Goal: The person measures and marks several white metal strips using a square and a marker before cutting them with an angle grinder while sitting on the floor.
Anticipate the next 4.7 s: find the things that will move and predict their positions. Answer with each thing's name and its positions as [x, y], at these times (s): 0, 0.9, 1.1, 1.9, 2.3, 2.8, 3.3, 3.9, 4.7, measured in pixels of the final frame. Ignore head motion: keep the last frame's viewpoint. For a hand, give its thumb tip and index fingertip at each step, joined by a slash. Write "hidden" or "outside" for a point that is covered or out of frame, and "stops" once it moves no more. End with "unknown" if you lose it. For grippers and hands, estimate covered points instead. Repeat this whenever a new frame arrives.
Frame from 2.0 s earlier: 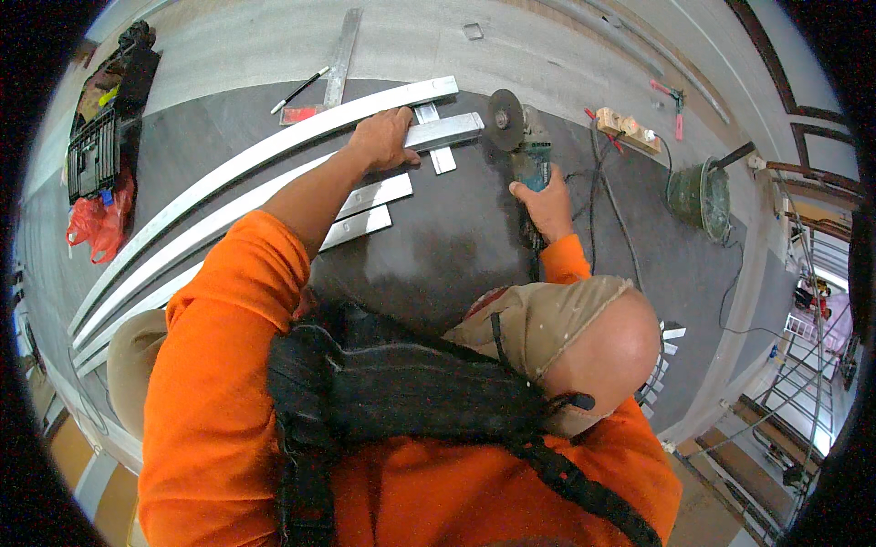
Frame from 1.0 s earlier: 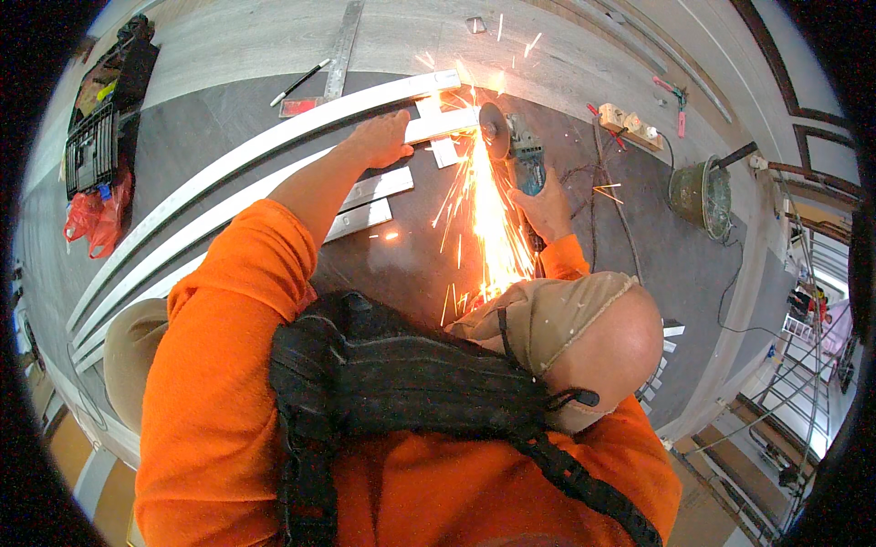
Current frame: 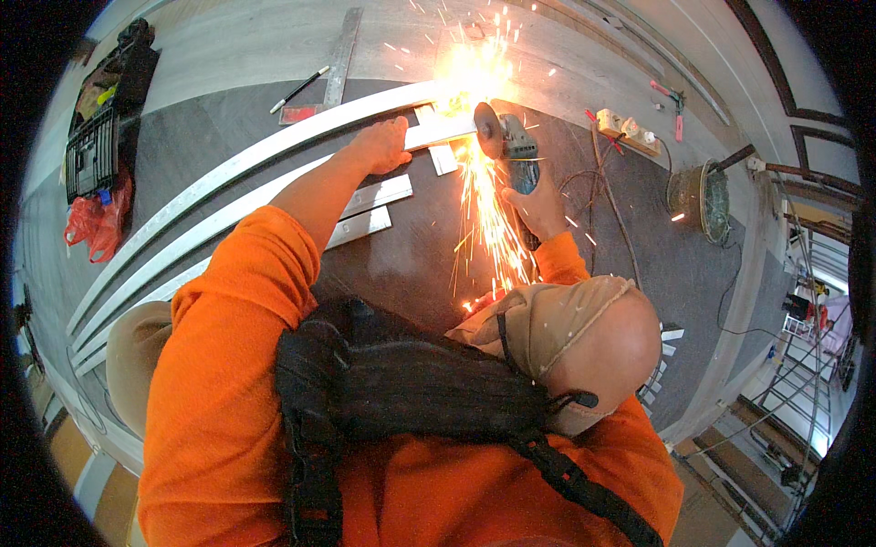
right hand: [506, 190]/[533, 158] [507, 181]/[533, 160] [506, 188]/[533, 171] [516, 202]/[541, 178] [512, 201]/[538, 177] [512, 200]/[537, 175] [510, 195]/[539, 170] [509, 186]/[535, 161] [508, 179]/[535, 160]

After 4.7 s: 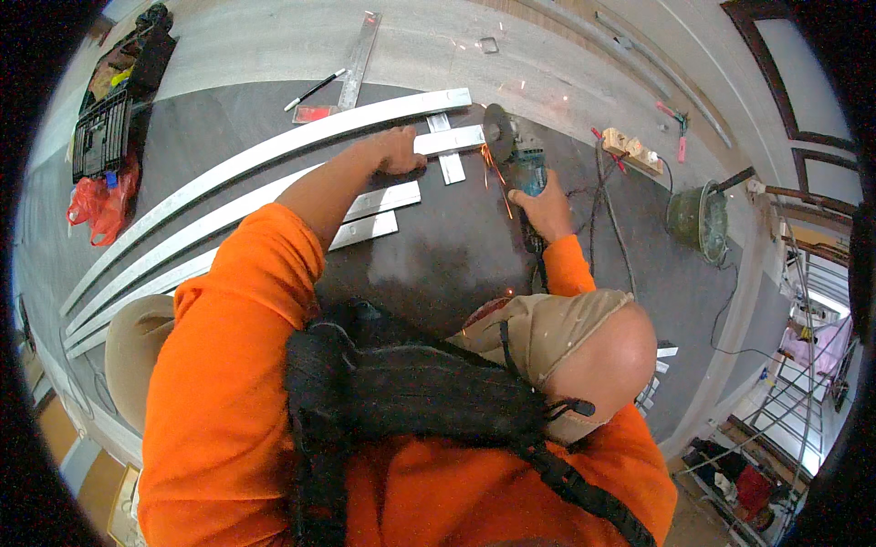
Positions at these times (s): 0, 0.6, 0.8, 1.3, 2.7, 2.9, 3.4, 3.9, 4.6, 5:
angle grinder: [524, 155] [528, 169] [525, 169] [524, 170] [552, 165] [554, 172] [551, 172] [559, 174] [532, 171] [524, 171]
long white metal strip: [246, 160] [246, 160] [246, 160] [246, 160] [246, 160] [259, 144] [245, 118] stops
long white metal strip: [249, 204] [255, 202] [252, 202] [253, 202] [336, 135] [257, 157] [240, 139] stops
long white metal strip: [367, 204] [367, 204] [367, 204] [367, 204] [367, 204] [367, 204] [367, 204] [289, 181] [257, 198] [258, 200]
left hand: [416, 166]/[405, 135] [414, 170]/[404, 142] [414, 171]/[404, 142] [413, 173]/[404, 142] [373, 155]/[367, 131] [351, 144]/[347, 122] [344, 204]/[340, 190] [406, 159]/[404, 134] stops
right hand: [512, 191]/[538, 174] [519, 210]/[541, 193] [516, 210]/[537, 193] [512, 213]/[538, 190] [534, 203]/[557, 190] [537, 210]/[560, 197] [534, 209]/[555, 197] [540, 214]/[563, 201] [520, 214]/[542, 194] [513, 212]/[534, 195]

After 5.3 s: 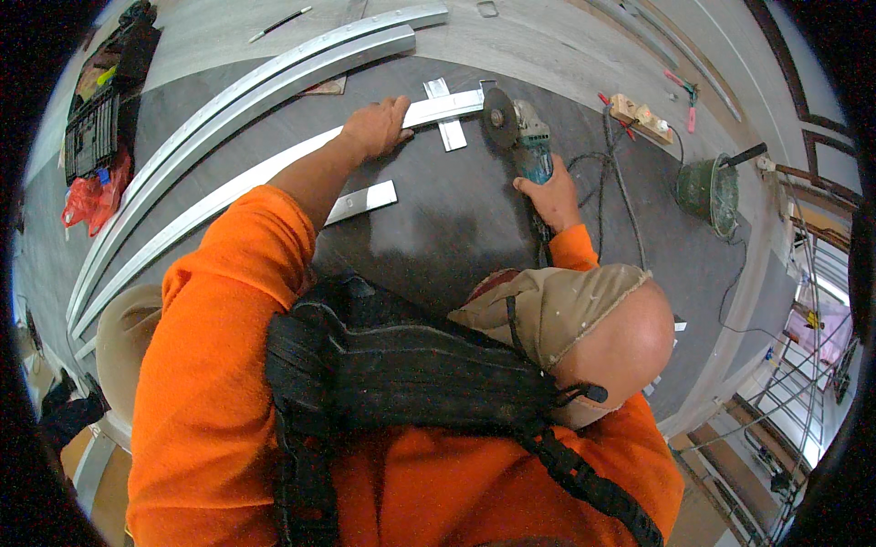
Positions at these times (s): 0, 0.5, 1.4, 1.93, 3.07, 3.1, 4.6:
angle grinder: [528, 137] [531, 137] [530, 133] [529, 130] [544, 120] [545, 118] [528, 132]
right hand: [519, 181]/[540, 160] [522, 180]/[542, 163] [523, 176]/[550, 148] [519, 174]/[544, 140] [530, 162]/[552, 143] [531, 163]/[553, 144] [520, 174]/[545, 140]

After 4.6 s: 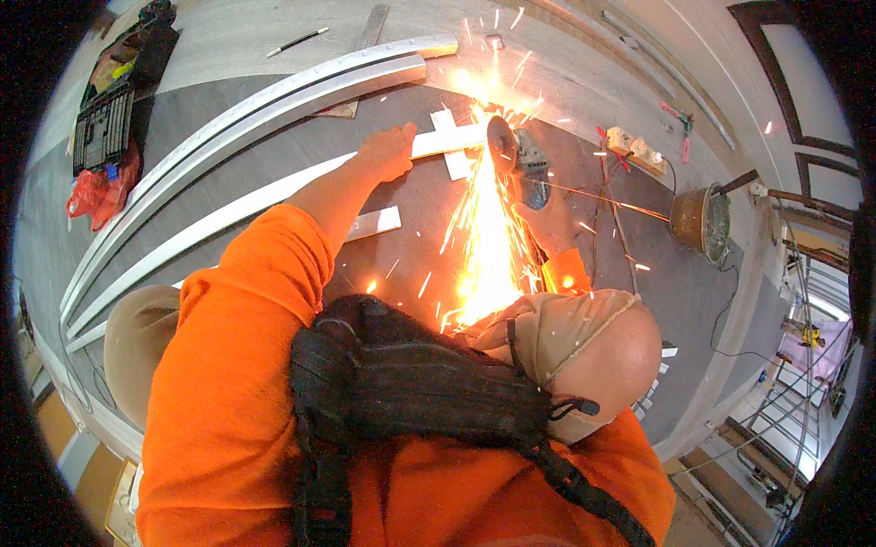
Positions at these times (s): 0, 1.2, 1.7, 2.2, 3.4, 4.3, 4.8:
angle grinder: [528, 164] [526, 153] [542, 155] [529, 166] [526, 159] [539, 151] [531, 166]

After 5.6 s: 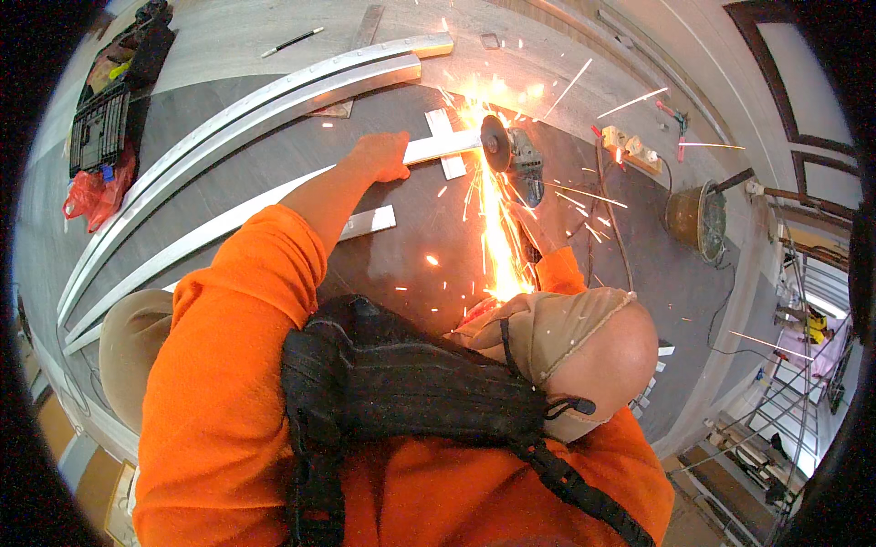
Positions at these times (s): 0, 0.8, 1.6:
angle grinder: [523, 163] [544, 165] [566, 173]
long white metal strip: [250, 208] [246, 180] [250, 171]
long white metal strip: [356, 224] [356, 224] [340, 182]
left hand: [405, 176]/[398, 146] [370, 154]/[367, 125] [417, 164]/[416, 135]
right hand: [508, 204]/[537, 170] [526, 204]/[554, 187] [548, 210]/[572, 197]

